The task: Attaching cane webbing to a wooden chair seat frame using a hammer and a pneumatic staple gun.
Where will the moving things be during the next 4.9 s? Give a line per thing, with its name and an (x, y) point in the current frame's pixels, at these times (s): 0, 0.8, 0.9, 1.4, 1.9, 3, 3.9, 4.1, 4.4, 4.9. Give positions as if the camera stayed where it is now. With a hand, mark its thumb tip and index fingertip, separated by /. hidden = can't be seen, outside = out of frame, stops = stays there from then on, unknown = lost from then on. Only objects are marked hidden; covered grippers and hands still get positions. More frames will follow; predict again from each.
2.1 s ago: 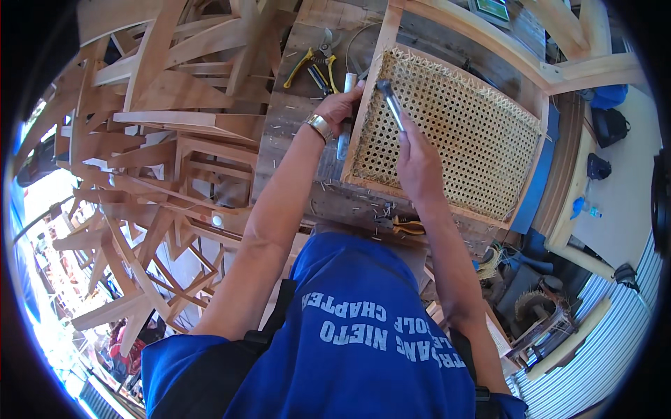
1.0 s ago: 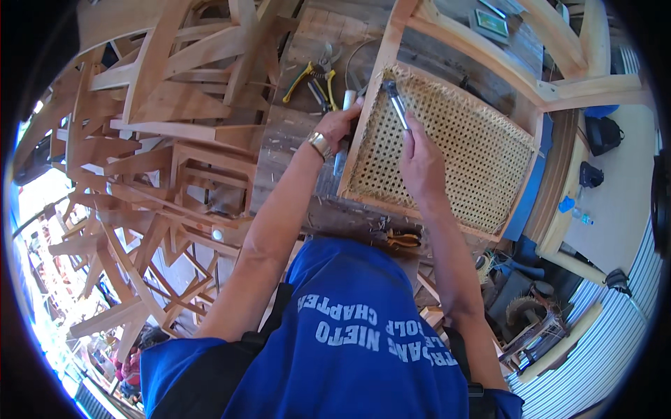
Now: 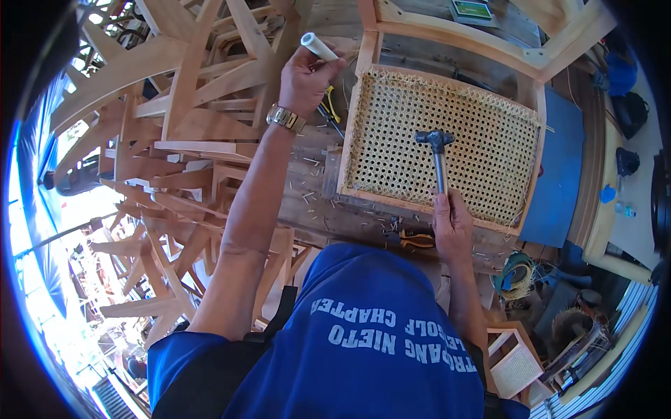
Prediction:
ball-peen hammer with metal shaft: (440, 178) (426, 165) (428, 166) (426, 155) (424, 157) (464, 68) (527, 180) (523, 177) (493, 180) (479, 172)
white-handled chisel: (331, 57) (346, 49) (347, 51) (334, 52) (328, 54) (368, 59) (281, 92) (292, 74) (324, 51) (342, 50)
left hand: (341, 62)/(333, 49) (356, 55)/(350, 44) (358, 57)/(351, 46) (341, 52)/(331, 42) (335, 52)/(324, 46) (381, 70)/(369, 52) (279, 71)/(282, 76) (296, 66)/(298, 65) (337, 56)/(325, 49) (359, 62)/(347, 48)
right hand: (440, 196)/(433, 200) (426, 181)/(422, 179) (427, 181)/(423, 179) (428, 175)/(425, 171) (426, 177)/(422, 173) (443, 102)/(458, 58) (520, 193)/(522, 174) (516, 195)/(519, 174) (491, 198)/(494, 174) (475, 192)/(477, 168)

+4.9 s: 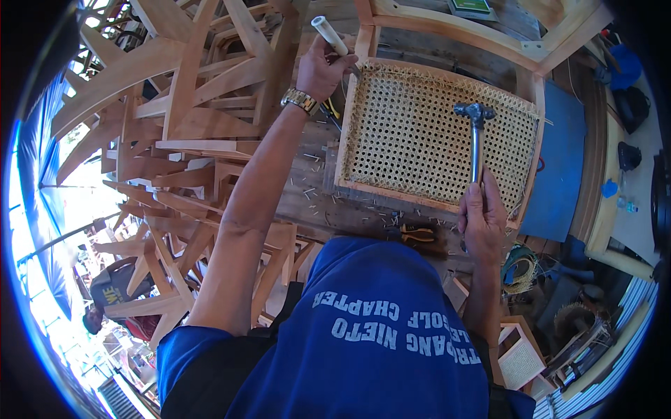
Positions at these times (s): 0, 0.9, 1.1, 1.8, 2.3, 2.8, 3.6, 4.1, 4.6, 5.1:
ball-peen hammer with metal shaft: (477, 166) (485, 94) (430, 79) (475, 115) (467, 122) (458, 125) (418, 81) (476, 103) (451, 118) (403, 102)
white-handled chisel: (339, 46) (365, 57) (363, 55) (356, 57) (342, 58) (340, 55) (360, 61) (311, 66) (340, 65) (366, 71)
left hand: (356, 58)/(344, 44) (373, 76)/(365, 59) (373, 78)/(366, 59) (361, 68)/(358, 58) (351, 68)/(349, 59) (350, 66)/(347, 58) (367, 79)/(366, 60) (332, 71)/(328, 61) (348, 77)/(349, 67) (371, 81)/(369, 66)
right hand: (473, 185)/(476, 161) (448, 120)/(464, 70) (431, 104)/(438, 66) (472, 138)/(479, 109) (468, 144)/(470, 119) (458, 149)/(462, 123) (422, 113)/(428, 72) (469, 129)/(474, 98) (451, 142)/(457, 110) (423, 126)/(427, 82)

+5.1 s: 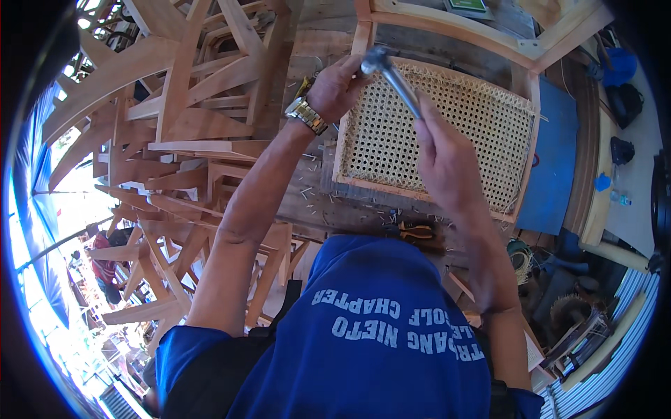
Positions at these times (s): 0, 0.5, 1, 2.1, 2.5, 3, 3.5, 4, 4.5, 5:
ball-peen hammer with metal shaft: (408, 102) (456, 110) (455, 123) (464, 119) (451, 124) (399, 119) (449, 129) (433, 134) (428, 134) (423, 128)
white-handled chisel: (365, 69) (338, 74) (337, 69) (337, 83) (339, 82) (352, 83) (330, 103) (337, 86) (348, 87) (340, 89)
left hand: (370, 80)/(369, 64) (351, 79)/(349, 68) (347, 82)/(345, 68) (348, 89)/(345, 77) (348, 91)/(347, 80) (356, 93)/(355, 81) (344, 107)/(343, 94) (347, 98)/(345, 86) (356, 99)/(355, 87) (350, 100)/(351, 86)
right hand: (427, 126)/(432, 83) (453, 132)/(461, 96) (454, 146)/(461, 113) (459, 145)/(471, 106) (450, 150)/(459, 112) (415, 143)/(418, 101) (446, 149)/(457, 110) (436, 162)/(445, 126) (421, 152)/(429, 108) (424, 151)/(433, 114)

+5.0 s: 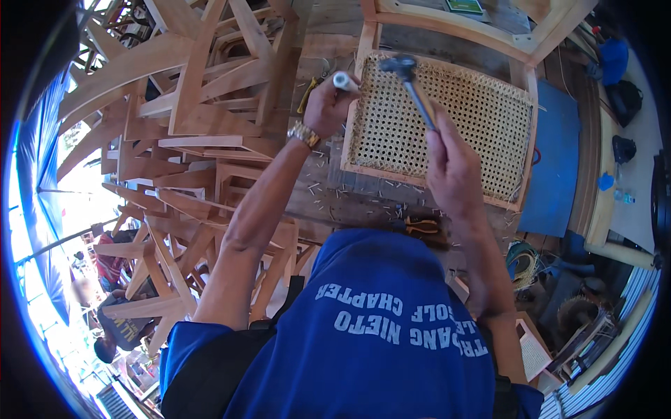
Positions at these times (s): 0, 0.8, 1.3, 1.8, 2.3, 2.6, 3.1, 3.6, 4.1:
ball-peen hammer with metal shaft: (425, 113) (437, 124) (406, 120) (430, 121) (451, 132) (434, 132) (411, 123) (465, 137) (434, 141)
white-handled chisel: (347, 85) (340, 85) (359, 91) (333, 91) (338, 90) (350, 92) (355, 94) (313, 103) (346, 99)
left hand: (357, 95)/(357, 82) (349, 96)/(349, 83) (363, 101)/(366, 90) (346, 102)/(345, 89) (347, 100)/(347, 89) (356, 104)/(356, 93) (364, 106)/(363, 93) (327, 108)/(327, 98) (353, 109)/(356, 99)
right hand: (427, 135)/(433, 99) (440, 147)/(446, 114) (422, 145)/(424, 106) (436, 147)/(441, 109) (452, 158)/(459, 124) (439, 158)/(444, 122) (414, 147)/(421, 109) (458, 162)/(469, 126) (438, 166)/(443, 133)

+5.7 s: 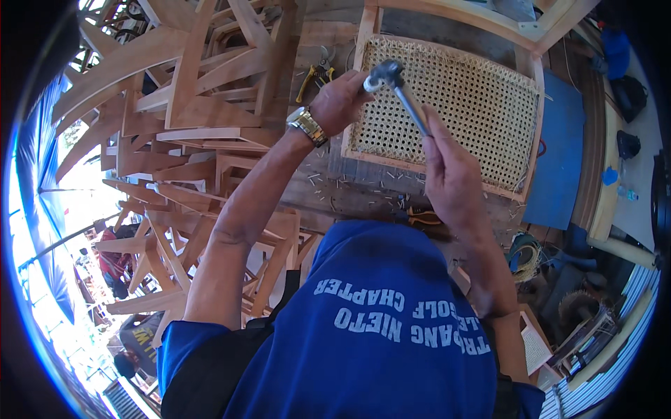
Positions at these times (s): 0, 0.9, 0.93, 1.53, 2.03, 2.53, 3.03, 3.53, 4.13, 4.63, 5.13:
ball-peen hammer with metal shaft: (415, 116) (461, 131) (459, 132) (422, 135) (463, 128) (436, 129) (393, 137) (394, 120) (463, 137) (438, 146) (432, 137)
white-handled chisel: (368, 86) (344, 90) (344, 90) (356, 89) (339, 94) (352, 98) (347, 86) (351, 89) (338, 125) (345, 108) (354, 97)
left hand: (370, 100)/(373, 83) (351, 101)/(353, 90) (352, 101)/(353, 89) (361, 101)/(365, 89) (349, 102)/(349, 90) (356, 106)/(358, 96) (355, 104)/(356, 93) (359, 103)/(357, 92) (349, 126)/(351, 116) (352, 116)/(353, 106) (355, 111)/(358, 99)
right hand: (425, 147)/(429, 109) (463, 156)/(469, 119) (462, 157)/(467, 120) (413, 150)/(421, 112) (463, 152)/(469, 121) (441, 151)/(445, 118) (415, 160)/(408, 125) (411, 147)/(412, 104) (461, 161)/(470, 124) (442, 172)/(448, 137) (443, 169)/(447, 126)

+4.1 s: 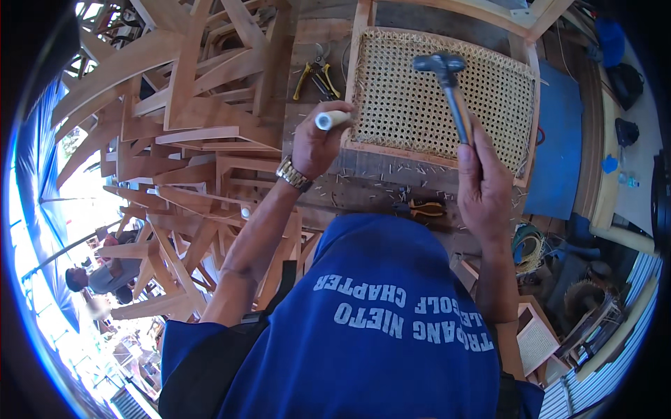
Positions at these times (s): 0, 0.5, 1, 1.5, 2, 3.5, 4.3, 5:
ball-peen hammer with metal shaft: (460, 123) (436, 133) (430, 123) (398, 124) (450, 129) (432, 132) (421, 157) (439, 147)
white-handled chisel: (335, 118) (342, 102) (351, 91) (355, 90) (328, 98) (333, 109) (352, 108) (331, 114)
left hand: (347, 119)/(349, 109) (349, 109)/(350, 100) (352, 104)/(354, 93) (355, 101)/(361, 84) (337, 108)/(338, 97) (344, 117)/(341, 106) (358, 117)/(359, 103) (342, 123)/(342, 113)
right hand: (460, 147)/(466, 110) (442, 159)/(446, 124) (441, 155)/(443, 111) (404, 148)/(407, 115) (451, 154)/(454, 121) (439, 158)/(442, 127) (416, 171)/(423, 136) (443, 172)/(447, 138)

